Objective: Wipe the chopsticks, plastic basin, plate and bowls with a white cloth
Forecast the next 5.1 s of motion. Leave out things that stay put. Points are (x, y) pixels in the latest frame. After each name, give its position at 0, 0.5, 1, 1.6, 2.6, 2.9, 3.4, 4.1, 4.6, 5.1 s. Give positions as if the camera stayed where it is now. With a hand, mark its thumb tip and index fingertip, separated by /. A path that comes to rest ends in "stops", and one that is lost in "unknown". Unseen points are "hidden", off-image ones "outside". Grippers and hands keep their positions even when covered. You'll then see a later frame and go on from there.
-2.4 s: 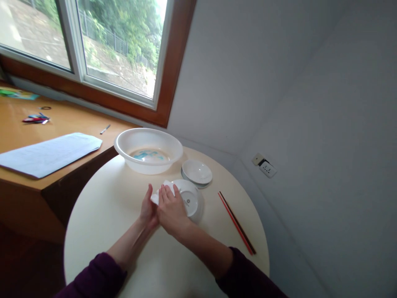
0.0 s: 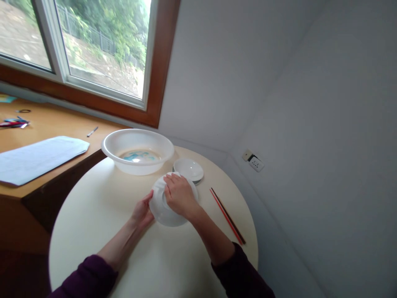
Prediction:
white bowl with red flower pattern: (172, 201) (172, 193) (170, 196) (173, 197) (178, 200) (175, 200) (187, 172) (192, 165) (190, 167) (189, 167)
white cloth: (166, 184) (164, 207) (172, 191) (176, 208) (197, 231) (199, 231) stops
left hand: (155, 192)/(162, 186) (154, 191)/(163, 187) (155, 191)/(164, 187) (156, 191)/(163, 186) (158, 192)/(164, 187) (156, 191)/(160, 188) (159, 191)/(167, 192) (161, 195)/(165, 196) stops
right hand: (166, 187)/(163, 178) (167, 220)/(159, 206) (169, 200)/(169, 185) (186, 211)/(175, 202) (202, 217)/(199, 210) (191, 217)/(185, 206) (189, 193)/(187, 193) (187, 172)/(190, 176) (184, 175)/(188, 179) (182, 177)/(188, 182)

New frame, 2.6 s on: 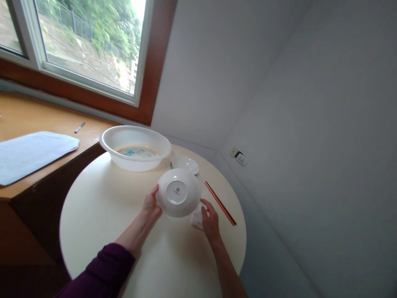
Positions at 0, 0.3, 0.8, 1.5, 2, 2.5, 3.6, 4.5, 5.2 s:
white bowl with red flower pattern: (179, 193) (177, 192) (190, 166) (188, 161) (186, 163) stops
left hand: (160, 186)/(165, 182) (159, 185)/(163, 182) (161, 185)/(169, 185) (163, 189)/(167, 190) (163, 190)/(166, 190) (162, 189)/(166, 189) (162, 189)/(164, 189) (159, 189)/(160, 189) (159, 193)/(160, 192)
right hand: (202, 205)/(199, 200) (197, 204)/(189, 196) (194, 183)/(191, 184) (184, 167)/(186, 171) (181, 170)/(184, 174) (180, 172)/(185, 176) (188, 172)/(188, 166) (220, 208)/(221, 209) (224, 215)/(220, 214)

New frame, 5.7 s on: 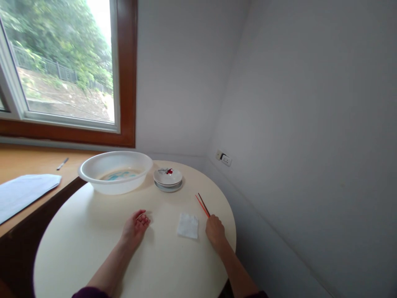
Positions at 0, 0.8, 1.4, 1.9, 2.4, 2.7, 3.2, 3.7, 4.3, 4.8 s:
dark brown chopstick: (208, 212) (158, 215) (159, 209) (175, 198) (169, 201) (160, 206) (155, 215) (146, 217) (143, 215) (145, 199)
red chopstick: (206, 213) (155, 214) (151, 219) (147, 211) (144, 219) (144, 217) (142, 218) (145, 218) stops
pale wooden chopstick: (204, 213) (154, 219) (149, 227) (142, 216) (139, 222) (139, 222) (139, 222) (128, 233) stops
left hand: (143, 212)/(143, 212) (164, 221)/(167, 223) (153, 215)/(156, 216) (144, 221)/(141, 224) (136, 228)/(137, 227) (136, 226)/(138, 225) (131, 227)/(137, 224) (152, 223)/(150, 232) (152, 222)/(148, 229) (145, 210)/(146, 215)
right hand: (213, 222)/(210, 221) (158, 229)/(155, 226) (161, 221)/(157, 229) (175, 214)/(169, 220) (172, 217)/(167, 222) (167, 222)/(162, 228) (163, 229)/(159, 235) (156, 234)/(152, 241) (159, 232)/(154, 237) (191, 229)/(185, 228)

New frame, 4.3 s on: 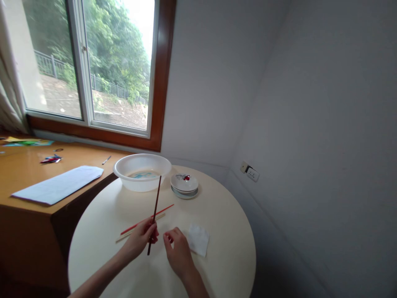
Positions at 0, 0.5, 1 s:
white cloth: (198, 240) (196, 236) (195, 179)
dark brown chopstick: (154, 215) (158, 200) (180, 174)
left hand: (161, 224)/(156, 230) (155, 211)/(157, 216) (172, 184)/(177, 174)
right hand: (167, 236)/(162, 240) (201, 244)/(195, 241) (196, 181)/(195, 178)

